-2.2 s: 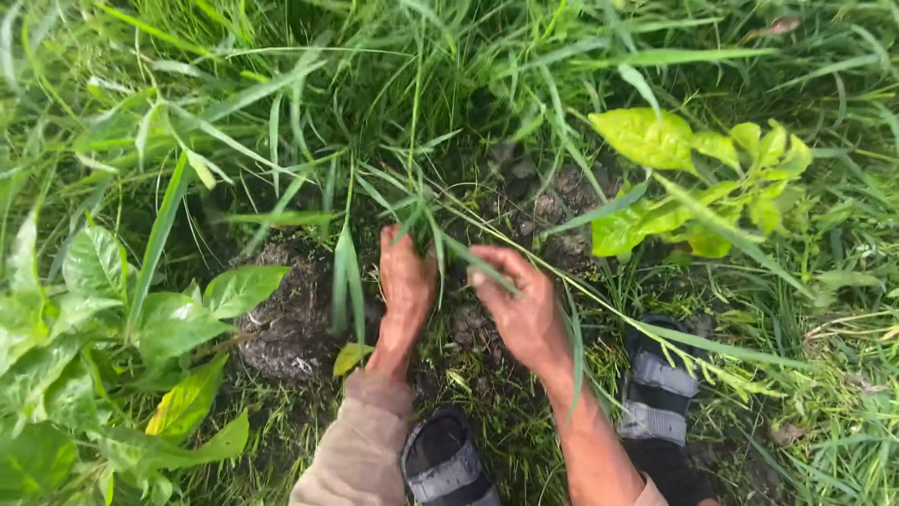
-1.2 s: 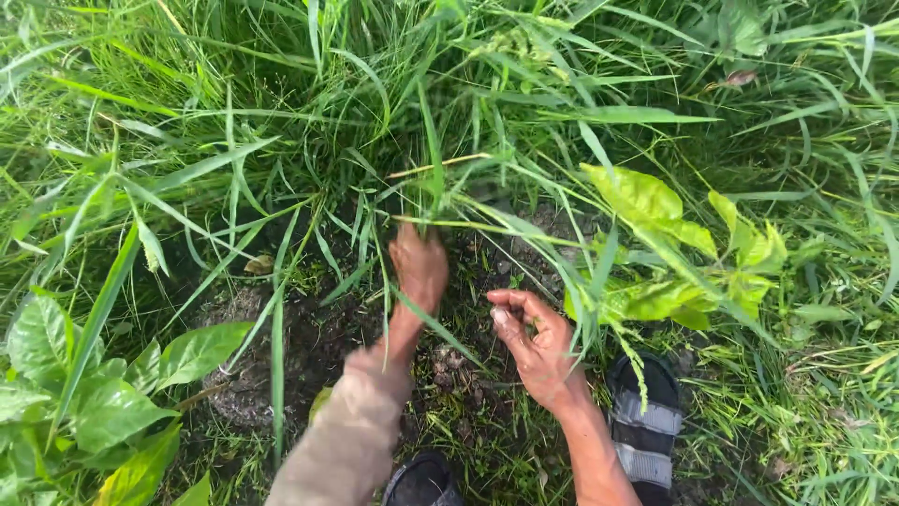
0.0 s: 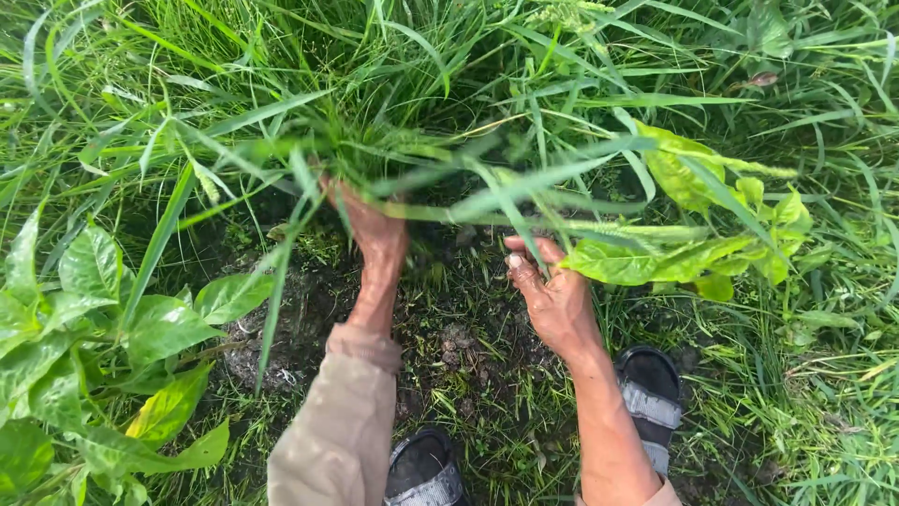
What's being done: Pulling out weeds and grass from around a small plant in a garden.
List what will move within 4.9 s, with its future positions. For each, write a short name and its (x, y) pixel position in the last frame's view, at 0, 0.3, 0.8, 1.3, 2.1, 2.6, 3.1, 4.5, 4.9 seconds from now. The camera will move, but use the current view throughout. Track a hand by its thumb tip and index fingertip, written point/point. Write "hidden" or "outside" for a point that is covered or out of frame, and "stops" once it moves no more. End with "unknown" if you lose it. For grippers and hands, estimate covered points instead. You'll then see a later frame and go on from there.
bunch of long grass: (337, 148) (288, 104) (341, 185) (405, 97) (431, 119) (294, 104) (273, 119) (542, 27) outside
left hand: (401, 177)/(345, 164) (325, 127)/(309, 122) (370, 229)/(364, 214) (383, 147)/(385, 121) (405, 199)/(379, 153) (325, 150)/(336, 168) (293, 151)/(317, 170) (614, 107)/(628, 110) outside
right hand: (510, 264)/(508, 245) (513, 270)/(510, 252) (491, 289)/(487, 273) (495, 292)/(492, 273) (478, 246)/(472, 227) (439, 273)/(432, 261) (381, 179)/(379, 153) (625, 246)/(710, 81) outside

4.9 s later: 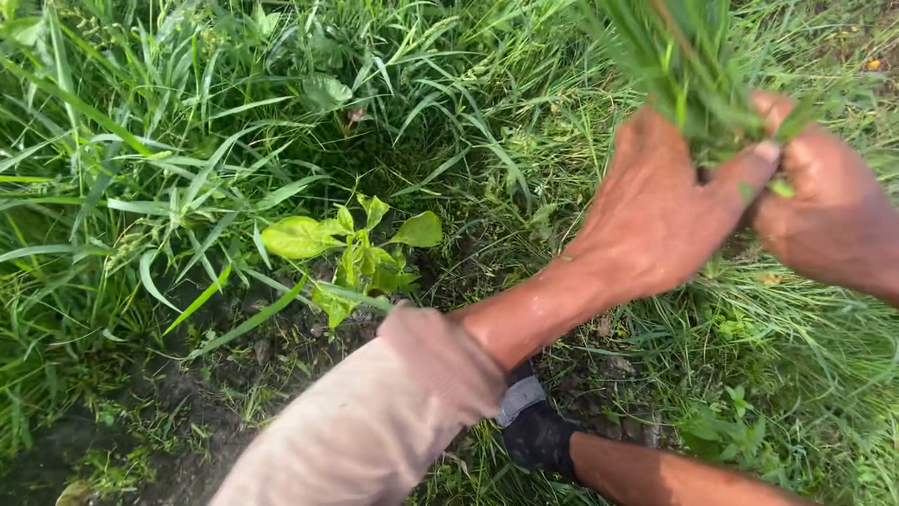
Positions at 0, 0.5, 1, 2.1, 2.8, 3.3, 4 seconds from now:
small clump of short green weeds: hidden hidden hidden (231, 230) (184, 240) (245, 220) (270, 173)
left hand: (740, 155)/(663, 127) (468, 391)/(441, 369) (269, 315)/(210, 277) (269, 236)/(238, 234) (237, 258)/(224, 242) (289, 234)/(282, 222) (324, 196)/(293, 168)
right hand: (717, 193)/(699, 144) (483, 371)/(467, 344) (506, 311)/(490, 287) (308, 258)/(303, 261) (324, 256)/(315, 256) (324, 258)/(317, 257) (321, 270)/(311, 270)

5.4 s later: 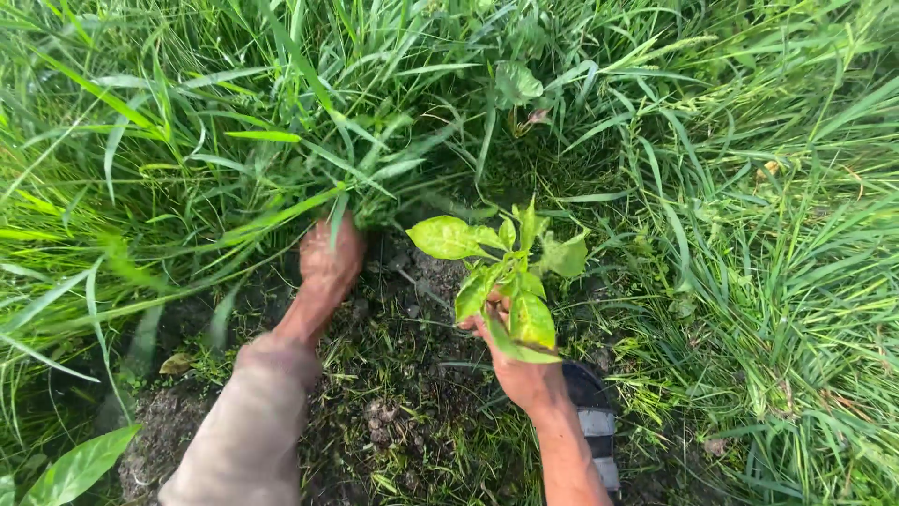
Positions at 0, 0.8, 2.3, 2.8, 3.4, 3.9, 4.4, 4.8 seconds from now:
small clump of short green weeds: (344, 200) (670, 305) (885, 245) stops
yellowed leaf: (531, 320) (531, 320) hidden (578, 299) hidden hidden hidden (743, 293)
left hand: (364, 238)/(355, 243) (690, 432)/(641, 346) (463, 347)/(459, 304) (536, 259)/(544, 245) (501, 260)/(494, 234) (520, 283)/(517, 263) (534, 285)/(526, 253) (528, 269)/(532, 266)
right hand: (479, 315)/(474, 295) (717, 329)/(697, 286) (510, 312)/(511, 285) (571, 261)/(558, 290) (655, 290)/(640, 272) (587, 263)/(570, 244) (580, 266)/(557, 258) (550, 261)/(541, 256)

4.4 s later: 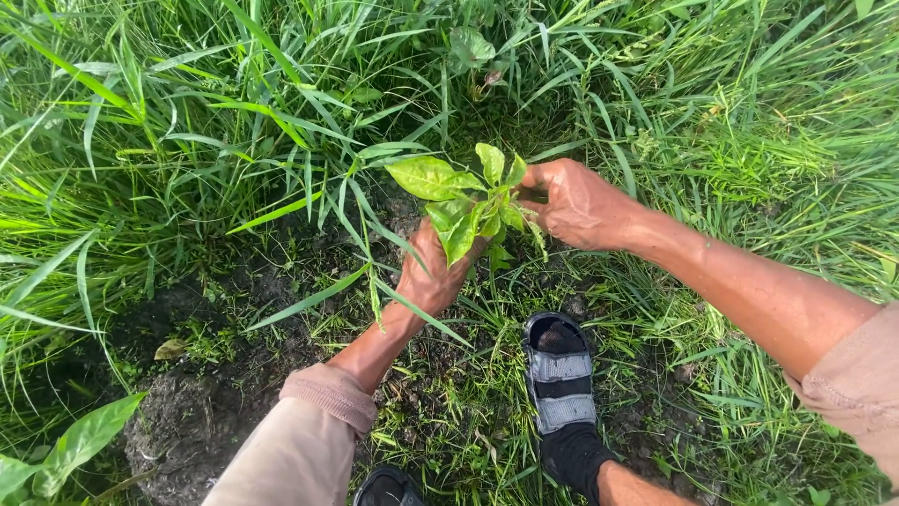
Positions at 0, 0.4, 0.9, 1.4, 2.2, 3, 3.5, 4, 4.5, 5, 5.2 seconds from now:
left hand: (484, 235)/(474, 208) (475, 219)/(479, 217) (467, 224)/(471, 220) (459, 219)/(461, 208) (443, 256)/(441, 237) (440, 231)/(441, 224) (433, 228)/(435, 220) (473, 265)/(461, 238) (440, 267)/(443, 257) (447, 304)/(452, 296) (461, 306)/(453, 281)
right hand: (520, 211)/(501, 207) (493, 209)/(486, 207) (506, 207)/(503, 212) (506, 208)/(506, 201) (504, 243)/(494, 210) (509, 200)/(499, 205) (520, 206)/(506, 204) (509, 187)/(505, 183) (543, 256)/(543, 255) (530, 275)/(517, 272) (489, 291)/(512, 264)

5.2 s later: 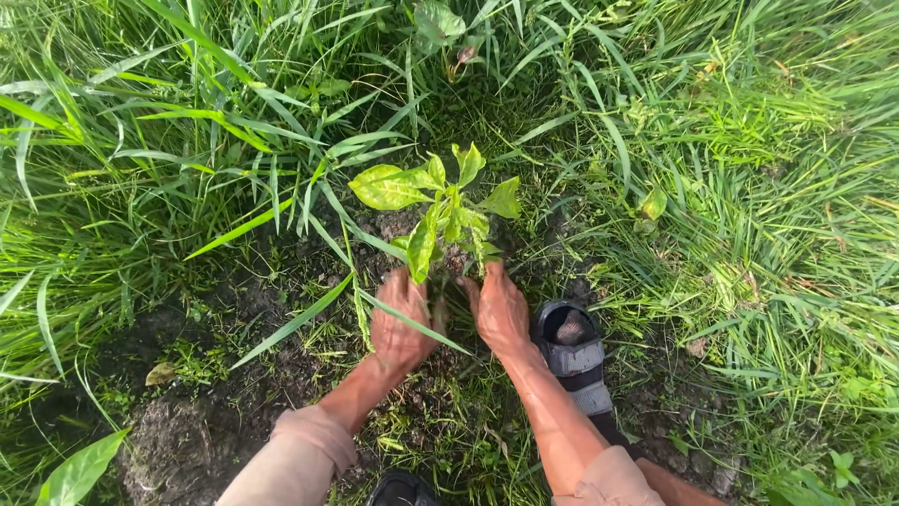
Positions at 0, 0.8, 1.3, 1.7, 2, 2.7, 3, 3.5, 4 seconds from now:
left hand: (440, 303)/(430, 278) (436, 275)/(437, 268) (475, 357)/(481, 338) (416, 329)/(407, 291) (465, 385)/(464, 339) (404, 208)/(378, 180) (392, 195)/(390, 181) (379, 262)/(365, 222) (327, 281)/(303, 239)
right hand: (468, 284)/(489, 254) (470, 278)/(483, 302) (502, 233)/(492, 218) (522, 225)/(529, 187) (424, 184)/(442, 150) (463, 191)/(446, 173) (482, 171)/(469, 156) (692, 202)/(666, 166) (676, 171)/(653, 94)

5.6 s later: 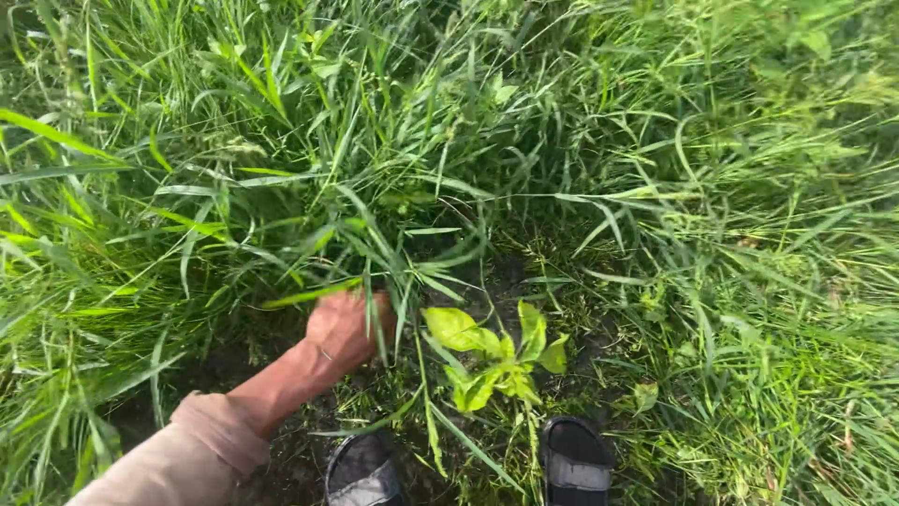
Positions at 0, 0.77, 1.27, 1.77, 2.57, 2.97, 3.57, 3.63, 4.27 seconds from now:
left hand: (370, 311)/(363, 303) (314, 342)/(282, 336) (278, 312)/(253, 293) (188, 332)/(206, 346) (283, 329)/(280, 325) (236, 342)/(209, 318) (270, 345)/(244, 308) (268, 347)/(244, 311) (474, 270)/(483, 252)
right hand: (841, 328)/(824, 328) (407, 391)/(400, 365) (383, 404)/(377, 396) (400, 384)/(395, 374) (382, 379)/(371, 389) (347, 343)/(349, 320) (285, 317)/(275, 266) (291, 321)/(282, 268) (404, 365)/(408, 339)

